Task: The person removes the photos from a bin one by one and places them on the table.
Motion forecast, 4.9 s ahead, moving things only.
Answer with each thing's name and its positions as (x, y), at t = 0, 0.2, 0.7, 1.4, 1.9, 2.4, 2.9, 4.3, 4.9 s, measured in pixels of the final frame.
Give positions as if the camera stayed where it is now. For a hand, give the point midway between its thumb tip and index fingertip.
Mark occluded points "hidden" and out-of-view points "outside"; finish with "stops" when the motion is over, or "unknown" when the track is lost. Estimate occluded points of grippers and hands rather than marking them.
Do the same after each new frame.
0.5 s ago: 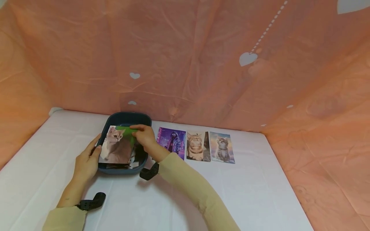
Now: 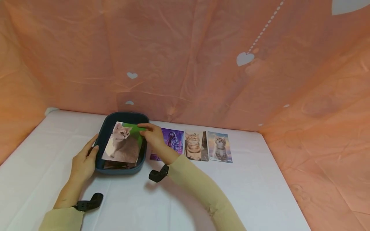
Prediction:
photo of gray cat on green background: (124, 142) (129, 144) (146, 152) (161, 168) (164, 178) (162, 182) stops
right hand: (136, 129) (142, 130) (157, 139) (171, 154) (172, 164) (171, 167) (173, 165) (143, 135) (127, 129)

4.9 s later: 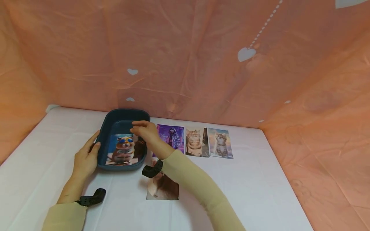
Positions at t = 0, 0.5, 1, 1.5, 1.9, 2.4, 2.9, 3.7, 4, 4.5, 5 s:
photo of hamster in sunglasses: (122, 150) (122, 150) (122, 150) (120, 150) (117, 146) (119, 143) (126, 146) (154, 160) (163, 164) (177, 169) (189, 174)
right hand: (128, 126) (124, 127) (123, 127) (123, 130) (124, 130) (128, 127) (133, 130) (158, 142) (167, 146) (181, 153) (192, 158)

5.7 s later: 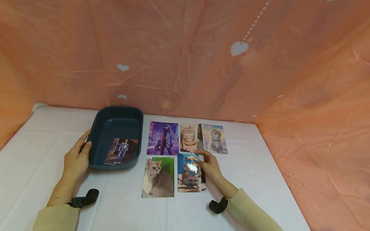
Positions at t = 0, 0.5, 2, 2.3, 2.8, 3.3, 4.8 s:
right hand: (194, 158) (197, 159) (170, 145) (161, 140) (148, 131) (133, 121) (112, 134)

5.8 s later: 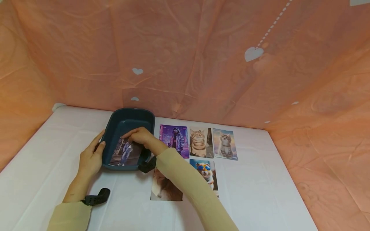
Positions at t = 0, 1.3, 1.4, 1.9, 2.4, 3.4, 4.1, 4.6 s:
photo of woman in blue outfit: (127, 153) (143, 151) (146, 152) (163, 160) (180, 164) (213, 173) (229, 178) (229, 174)
right hand: (122, 140) (140, 137) (143, 138) (158, 147) (173, 152) (206, 162) (223, 166) (224, 163)

